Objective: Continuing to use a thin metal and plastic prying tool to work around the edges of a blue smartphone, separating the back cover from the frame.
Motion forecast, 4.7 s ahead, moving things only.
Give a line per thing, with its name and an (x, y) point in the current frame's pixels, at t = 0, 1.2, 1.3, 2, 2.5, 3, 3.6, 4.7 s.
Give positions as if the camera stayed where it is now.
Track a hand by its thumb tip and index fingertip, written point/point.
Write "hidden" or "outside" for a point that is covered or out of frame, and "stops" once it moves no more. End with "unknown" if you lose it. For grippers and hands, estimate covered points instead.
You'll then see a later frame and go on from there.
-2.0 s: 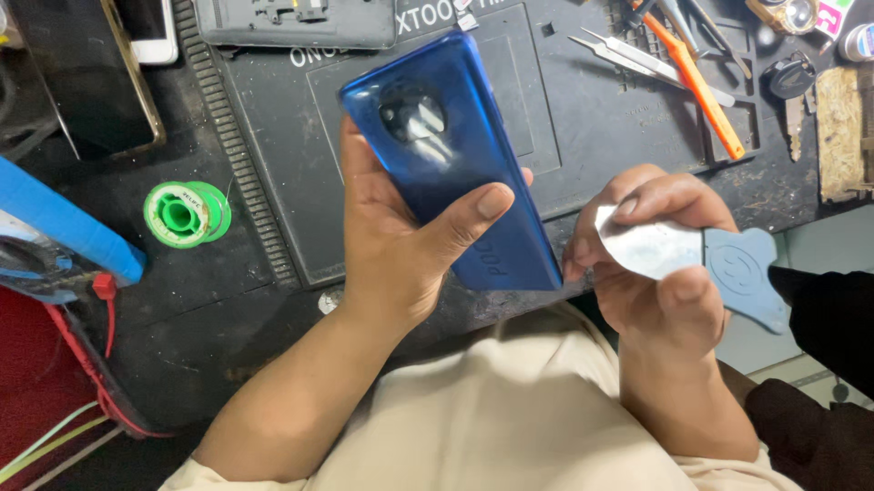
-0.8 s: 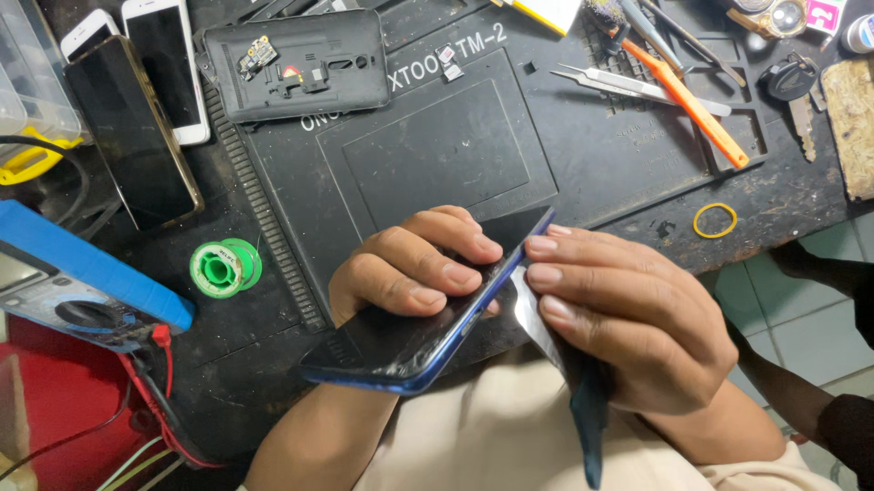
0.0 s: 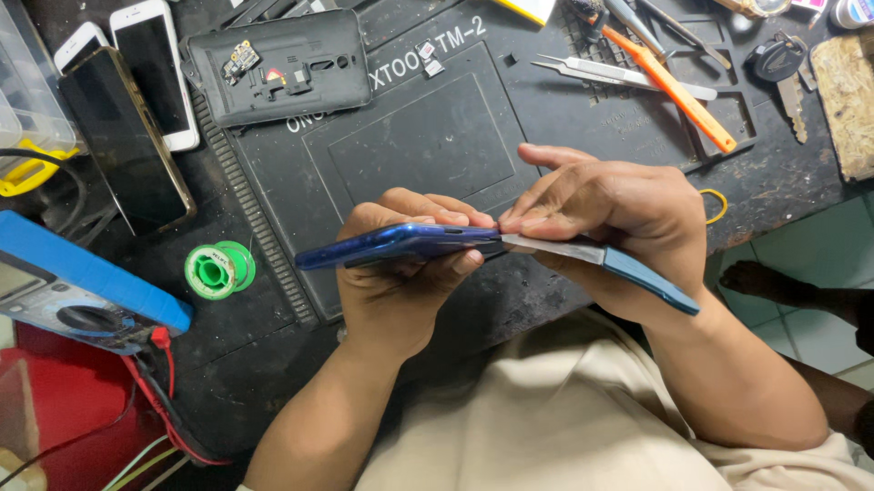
blue smartphone: (417, 245) (420, 204) (425, 207) (460, 228) (467, 220) (471, 222) (434, 202) (398, 231)
metal prying blade with blue-grey plastic handle: (601, 259) (568, 182) (572, 187) (572, 267) (557, 236) (553, 236) (532, 174) (495, 240)
left hand: (478, 257)/(424, 238) (479, 218)/(400, 166) (478, 220)/(362, 123) (504, 235)/(388, 121) (493, 213)/(420, 110) (521, 233)/(423, 100) (446, 189)/(358, 130) (418, 209)/(320, 137)
right hand: (520, 255)/(542, 241) (494, 198)/(480, 193) (497, 214)/(491, 205) (523, 242)/(548, 245) (531, 199)/(557, 220) (529, 197)/(542, 211) (808, 245)/(771, 240) (452, 213)/(511, 225)

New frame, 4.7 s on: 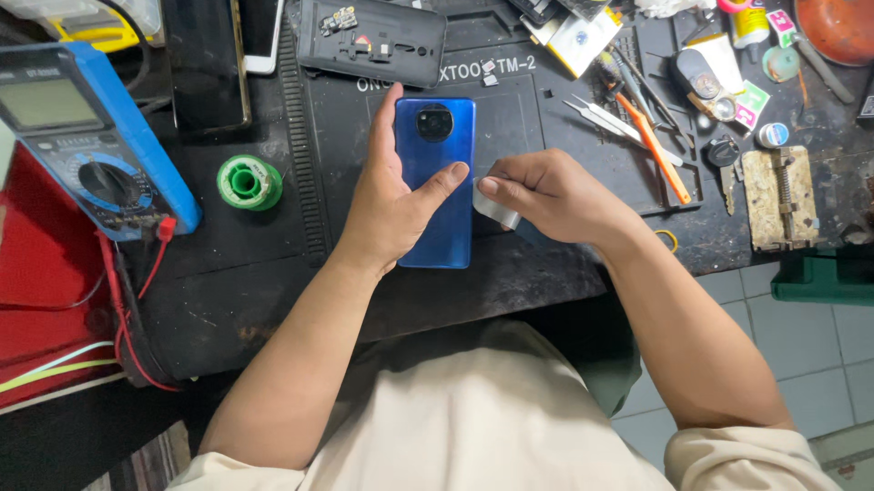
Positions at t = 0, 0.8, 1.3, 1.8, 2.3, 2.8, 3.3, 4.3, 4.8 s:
blue smartphone: (436, 183) (437, 185) (433, 187) (429, 180) (423, 212) (438, 225) (440, 221) (452, 241) (427, 203)
metal prying blade with blue-grey plastic handle: (511, 214) (502, 220) (505, 221) (508, 129) (519, 155) (539, 169) (529, 165) (546, 173) (521, 148)
left hand: (462, 165)/(398, 87) (467, 168)/(407, 94) (453, 162)/(404, 95) (444, 179)/(400, 147) (439, 213)/(393, 186) (458, 230)/(410, 223) (447, 231)/(405, 221) (470, 245)/(424, 243) (437, 204)/(384, 178)
right hand: (483, 182)/(527, 205) (480, 186)/(492, 211) (485, 175)/(496, 209) (450, 222)/(484, 161) (455, 213)/(483, 188) (465, 216)/(506, 204) (456, 221)/(492, 204) (469, 228)/(495, 224) (474, 226)/(514, 204)

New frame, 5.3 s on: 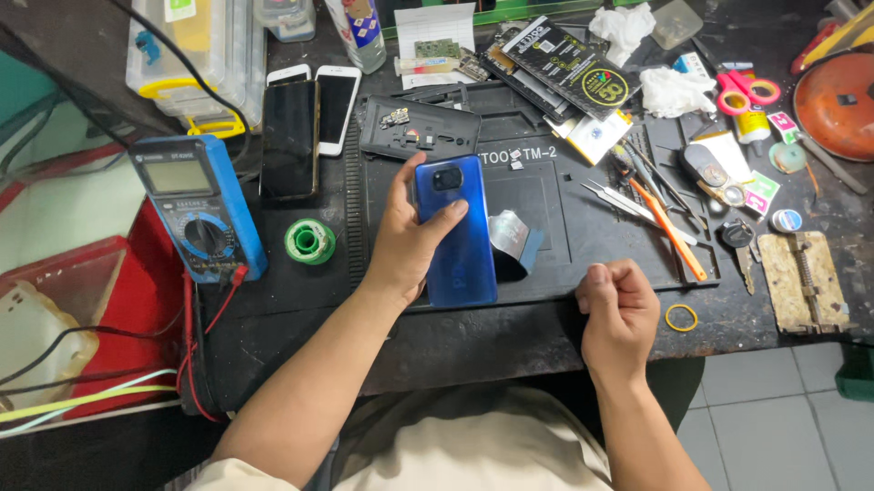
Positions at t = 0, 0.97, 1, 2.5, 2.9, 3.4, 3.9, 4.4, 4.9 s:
blue smartphone: (456, 232) (453, 244) (453, 245) (460, 249) (459, 248) (459, 243) (473, 238) (505, 250) (508, 247)
metal prying blade with blue-grey plastic handle: (519, 241) (533, 263) (533, 263) (532, 280) (532, 278) (540, 271) (634, 242) (638, 252) (638, 252)
left hand: (463, 205)/(420, 156) (422, 186)/(431, 165) (420, 186)/(430, 165) (443, 189)/(443, 161) (426, 185)/(441, 162) (479, 225)/(428, 157) (456, 225)/(413, 191) (479, 247)/(454, 185) (476, 284)/(436, 209)
right hand: (601, 263)/(589, 292) (614, 262)/(607, 286) (614, 262)/(606, 286) (521, 222)/(509, 265) (520, 230)/(508, 262) (533, 232)/(526, 253) (570, 255)/(587, 223) (518, 301)/(531, 225) (557, 284)/(561, 266)

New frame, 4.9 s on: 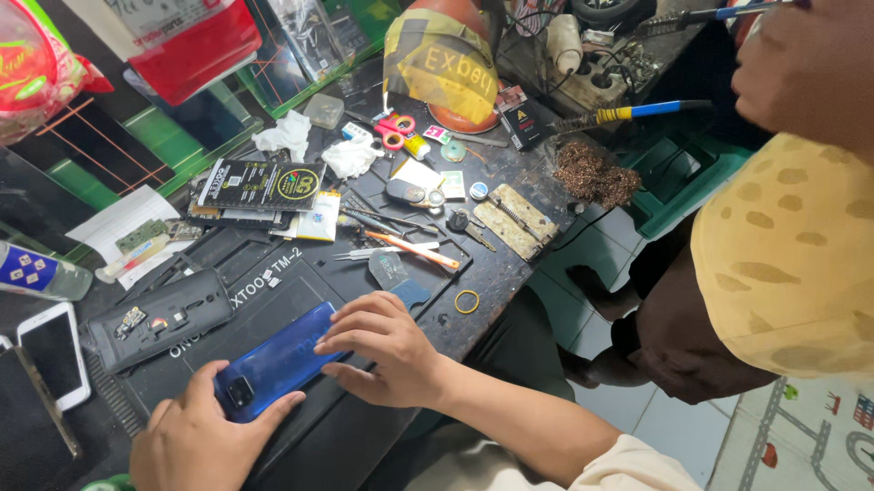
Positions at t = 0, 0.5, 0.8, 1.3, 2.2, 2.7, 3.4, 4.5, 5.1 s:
blue smartphone: (283, 363) (297, 345) (297, 345) (297, 345) (298, 347) (294, 348) stops
metal prying blade with blue-grey plastic handle: (397, 280) (397, 280) (397, 280) (397, 280) (397, 280) (393, 279) (402, 305) (352, 347) (368, 348)
left hand: (301, 401)/(219, 369) (243, 405)/(310, 340) (244, 407)/(234, 330) (264, 349)/(247, 329) (302, 369)/(254, 342) unknown
right hand: (324, 369)/(319, 353) (370, 476)/(319, 415) (317, 333)/(289, 253) (542, 228)/(456, 211) (491, 238)/(434, 240) (387, 305)/(389, 289) (419, 296)/(427, 265) (397, 342)/(407, 337) (380, 375)/(393, 296)

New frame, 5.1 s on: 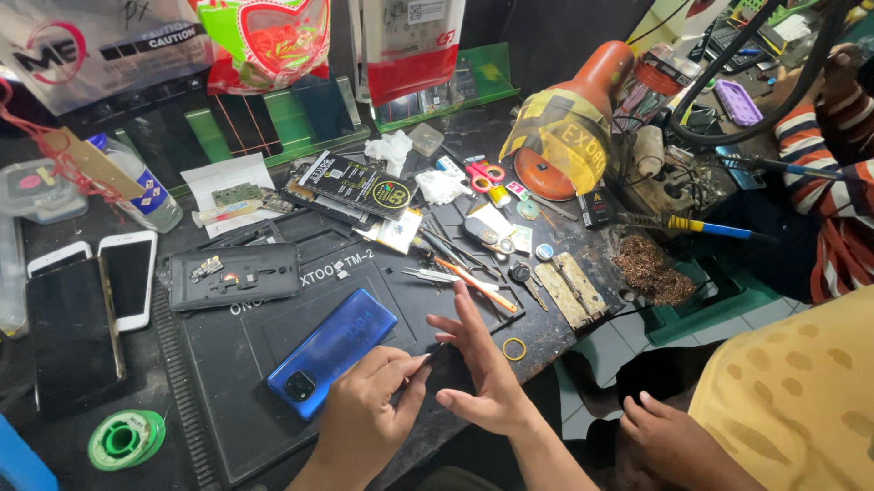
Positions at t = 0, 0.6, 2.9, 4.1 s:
metal prying blade with blue-grey plastic handle: (423, 363) (427, 358) hidden (489, 354)
left hand: (424, 372)/(427, 363) (422, 370)/(423, 360) (370, 390)/(404, 361) (330, 335)/(380, 365)
right hand: (447, 391)/(469, 321) (448, 379)/(464, 298) unknown

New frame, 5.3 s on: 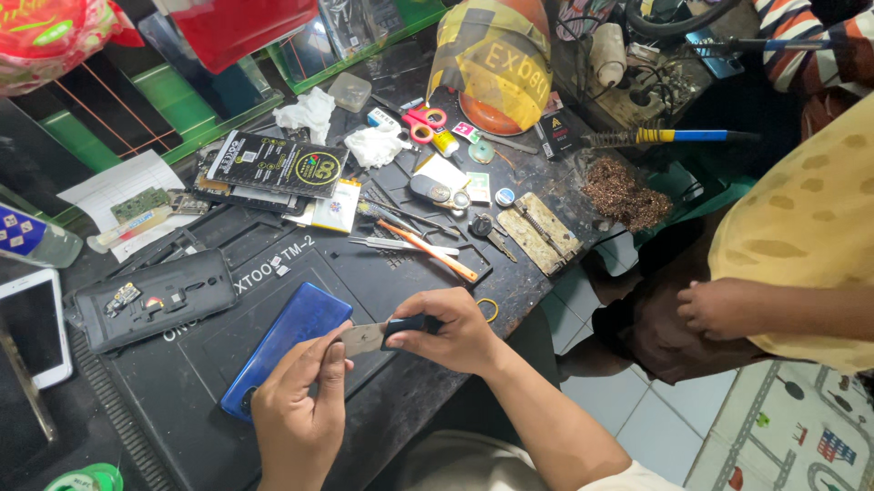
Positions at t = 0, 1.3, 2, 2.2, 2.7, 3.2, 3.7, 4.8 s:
metal prying blade with blue-grey plastic handle: (386, 333) (402, 310) (373, 318) (379, 296) (401, 299) (394, 284) stops
left hand: (337, 352)/(350, 329) (296, 359)/(321, 328) (319, 340)/(289, 311) (291, 340)/(273, 314) (285, 351)/(278, 317) (297, 354)/(303, 334) (298, 350)/(306, 338) (265, 348)/(270, 336)
right hand: (390, 344)/(398, 319) (406, 313)/(395, 303) (396, 328)/(400, 310) (399, 318)/(404, 308) (424, 304)/(415, 314) (421, 300)/(412, 303) stops

